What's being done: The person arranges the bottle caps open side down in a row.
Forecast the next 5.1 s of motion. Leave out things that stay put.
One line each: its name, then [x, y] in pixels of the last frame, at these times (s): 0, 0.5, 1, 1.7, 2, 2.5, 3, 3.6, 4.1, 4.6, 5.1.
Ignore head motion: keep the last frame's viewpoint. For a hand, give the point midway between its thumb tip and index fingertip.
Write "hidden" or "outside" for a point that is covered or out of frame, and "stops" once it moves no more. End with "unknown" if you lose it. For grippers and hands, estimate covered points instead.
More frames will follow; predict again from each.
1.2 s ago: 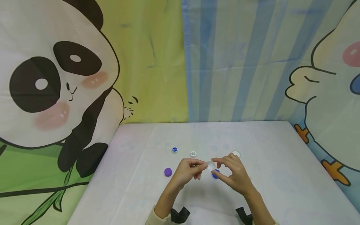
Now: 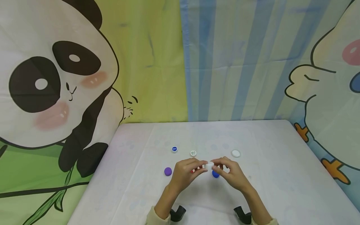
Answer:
small white bottle cap: [209, 165] [211, 165] [211, 164] [217, 151] [218, 149] [215, 151] stops
left hand: [206, 169] [206, 168] [207, 166] [213, 153] [214, 150] [213, 152] [214, 154] [215, 152] [232, 156] [232, 158] [235, 153]
right hand: [211, 167] [212, 166] [212, 166] [219, 154] [219, 151] [216, 153] [218, 155] [222, 151] [237, 151] [239, 155] [240, 153]

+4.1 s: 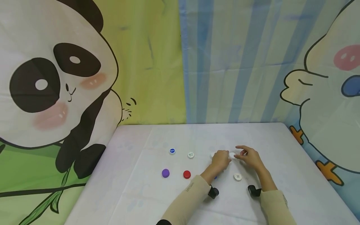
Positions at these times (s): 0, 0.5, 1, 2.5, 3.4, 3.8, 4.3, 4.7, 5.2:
wide white bottle cap: [232, 156] [233, 155] [235, 153] [233, 156] [232, 158] [231, 158] [226, 154] [227, 159] [227, 163]
left hand: [229, 158] [229, 159] [232, 154] [231, 160] [228, 162] [228, 161] [224, 158] [225, 163] [225, 167]
right hand: [234, 152] [236, 156] [237, 155] [238, 160] [236, 162] [235, 162] [235, 161] [235, 166] [232, 166]

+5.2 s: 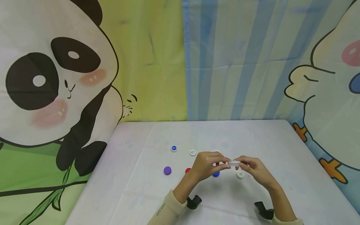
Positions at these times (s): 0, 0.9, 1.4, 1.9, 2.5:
wide white bottle cap: [233, 163] [234, 162] [234, 162] [239, 152] [238, 150]
left hand: [229, 166] [228, 162] [230, 163] [236, 153] [236, 151]
right hand: [236, 165] [236, 164] [236, 164] [241, 155] [240, 152]

